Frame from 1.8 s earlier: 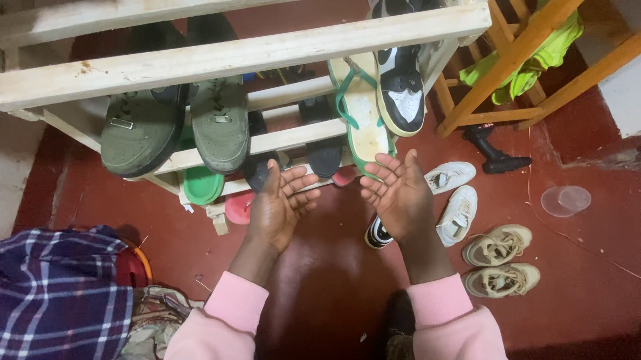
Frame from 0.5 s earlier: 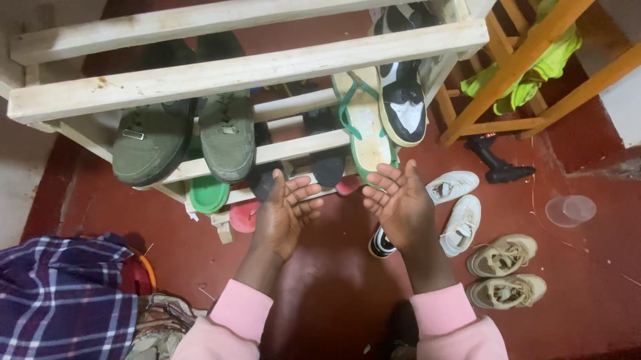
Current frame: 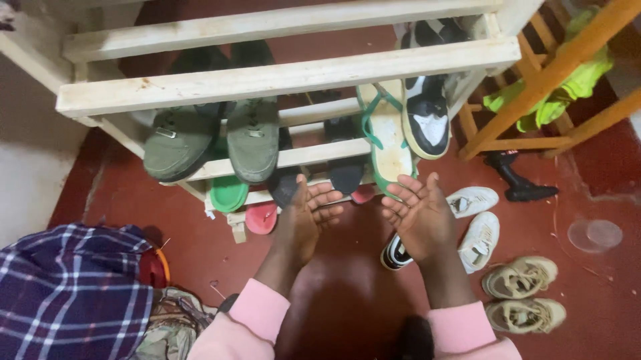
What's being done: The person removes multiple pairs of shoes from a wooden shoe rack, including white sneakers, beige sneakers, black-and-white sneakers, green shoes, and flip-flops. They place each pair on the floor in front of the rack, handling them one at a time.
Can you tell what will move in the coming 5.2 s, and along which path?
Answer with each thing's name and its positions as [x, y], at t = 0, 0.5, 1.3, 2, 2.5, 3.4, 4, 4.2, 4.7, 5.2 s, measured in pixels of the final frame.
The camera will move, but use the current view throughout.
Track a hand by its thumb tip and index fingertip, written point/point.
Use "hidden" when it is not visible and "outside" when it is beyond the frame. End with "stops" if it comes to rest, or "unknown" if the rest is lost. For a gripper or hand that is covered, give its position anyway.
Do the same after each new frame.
olive green sneaker: [252, 125] [252, 125] [252, 125] [252, 125] [246, 118] [272, 164] [305, 185] [311, 193] [324, 189] [329, 167]
left hand: [298, 179]/[329, 186] [298, 179]/[329, 189] [218, 168]/[255, 170] [182, 169]/[216, 160] [190, 170]/[232, 167] [216, 173]/[236, 169] [297, 194]/[278, 166] [299, 202]/[287, 189] [318, 189]/[302, 183] [303, 173]/[300, 180]
right hand: [437, 177]/[403, 180] [432, 180]/[399, 185] [375, 198]/[339, 204] [253, 164]/[250, 170] [253, 158]/[250, 168] [319, 198]/[316, 202] [370, 205]/[366, 207] [374, 202]/[370, 203] [412, 184]/[398, 194] [366, 217]/[362, 208]

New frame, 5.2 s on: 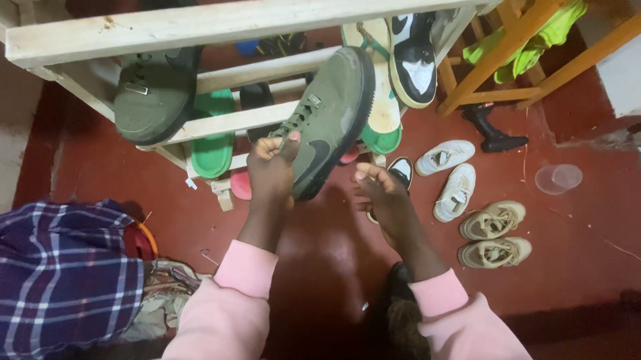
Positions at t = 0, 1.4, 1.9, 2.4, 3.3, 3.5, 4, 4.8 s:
olive green sneaker: [320, 128] [310, 143] [310, 160] [309, 173] [331, 188] [335, 185] [318, 242] [318, 242]
left hand: [294, 134]/[290, 142] [303, 145]/[293, 150] [316, 157]/[298, 157] [318, 163]/[301, 166] [332, 186]/[327, 184] [342, 185]/[330, 191] [336, 177]/[331, 175] [332, 172]/[323, 174]
right hand: [362, 177]/[356, 169] [343, 171]/[339, 168] [365, 162]/[363, 171] [360, 171]/[370, 184] [334, 191]/[331, 183] [339, 196]/[335, 182] [342, 200]/[352, 172] [345, 198]/[350, 174]

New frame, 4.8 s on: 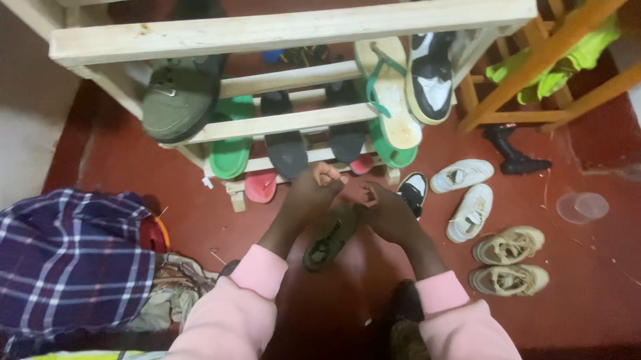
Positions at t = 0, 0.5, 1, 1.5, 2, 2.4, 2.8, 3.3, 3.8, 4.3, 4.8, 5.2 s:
olive green sneaker: [184, 82] [184, 82] [184, 82] [184, 82] [184, 82] [186, 87] [190, 87] [197, 93] [200, 97] [223, 112] [233, 124] [233, 134]
left hand: [344, 180]/[336, 182] [317, 178]/[311, 175] [233, 161]/[232, 161] [158, 156]/[143, 139] [171, 156]/[138, 134] [167, 158]/[142, 133] [162, 153]/[147, 137] [196, 162]/[198, 146] [208, 159]/[207, 148] [207, 153]/[206, 142] [207, 154]/[168, 116] [203, 149]/[179, 120]
right hand: [356, 206]/[362, 183] [344, 215]/[344, 197] [277, 200]/[279, 187] [178, 193]/[189, 169] [158, 159]/[199, 123] [144, 161]/[181, 126] [172, 148]/[195, 125] [208, 137]/[231, 123] [216, 133]/[226, 133] [254, 155]/[255, 151] [282, 153]/[276, 147] [299, 152]/[297, 137]

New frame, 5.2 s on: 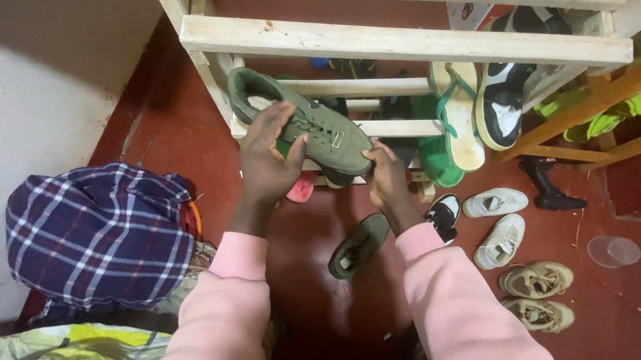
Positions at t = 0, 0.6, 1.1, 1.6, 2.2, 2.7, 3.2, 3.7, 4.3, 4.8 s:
olive green sneaker: [306, 125] [314, 140] [318, 152] [329, 152] [357, 144] [400, 157] [402, 161] [415, 162] [425, 154] [418, 155]
left hand: [304, 136]/[291, 106] [292, 158]/[279, 105] [297, 170]/[300, 130] [310, 167]/[304, 131] [340, 166]/[325, 138] [382, 183]/[366, 155] [395, 183]/[380, 158] [403, 192]/[394, 167] [399, 190]/[387, 158] [389, 196]/[383, 152]
right hand: [369, 152]/[365, 137] [377, 156]/[376, 137] [387, 158]/[385, 140] [410, 144]/[408, 129] [405, 209]/[399, 197] [405, 191]/[402, 186] [408, 180]/[400, 178] [414, 182]/[407, 173] [426, 184]/[432, 172] [429, 186]/[429, 169]

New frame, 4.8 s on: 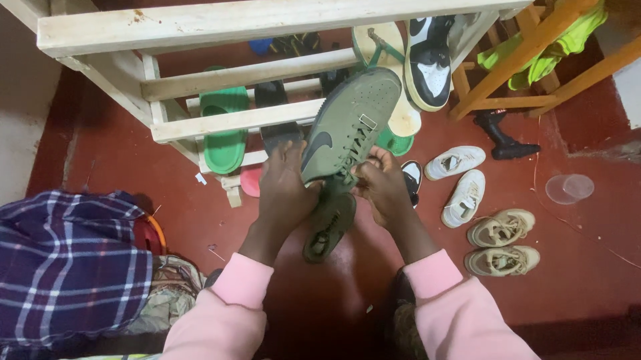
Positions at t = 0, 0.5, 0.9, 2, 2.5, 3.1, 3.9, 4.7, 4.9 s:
olive green sneaker: [340, 138] [340, 140] [344, 141] [315, 180] [309, 196] [303, 194] [285, 220] stops
left hand: [319, 185]/[301, 140] [338, 194]/[301, 136] [348, 190]/[307, 136] [312, 200]/[302, 172] [302, 199]/[303, 186] [292, 188]/[300, 185] [289, 186]/[295, 179] [296, 185]/[300, 179] [301, 183]/[304, 178]
right hand: [358, 168]/[361, 150] [375, 165]/[357, 143] [376, 165]/[357, 141] [327, 191]/[347, 170] [326, 196]/[338, 181] [335, 196]/[341, 178] [336, 185]/[338, 172] [338, 181]/[345, 165] [338, 180]/[345, 165]

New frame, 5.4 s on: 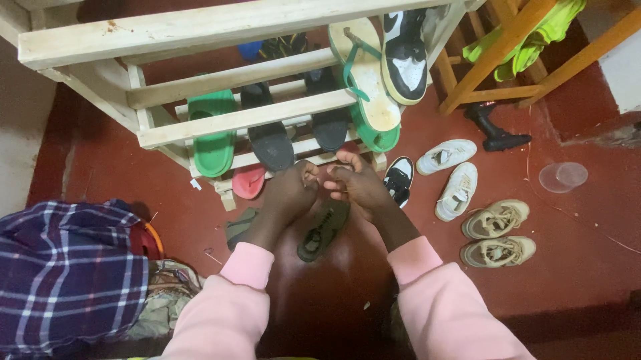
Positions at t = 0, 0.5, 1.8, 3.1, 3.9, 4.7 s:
cream flip-flop with green straps: [364, 73] [364, 73] [364, 73] [371, 81] [365, 86] [317, 101]
left hand: [313, 180]/[313, 173] [324, 177]/[325, 166] [357, 153]/[357, 142] [360, 149]/[359, 139] [355, 141]/[350, 132] [355, 155]/[350, 156]
right hand: [333, 170]/[337, 156] [360, 158]/[357, 151] [391, 123]/[393, 121] [382, 124]/[383, 116] [378, 130]/[375, 125] [366, 152]/[362, 134]

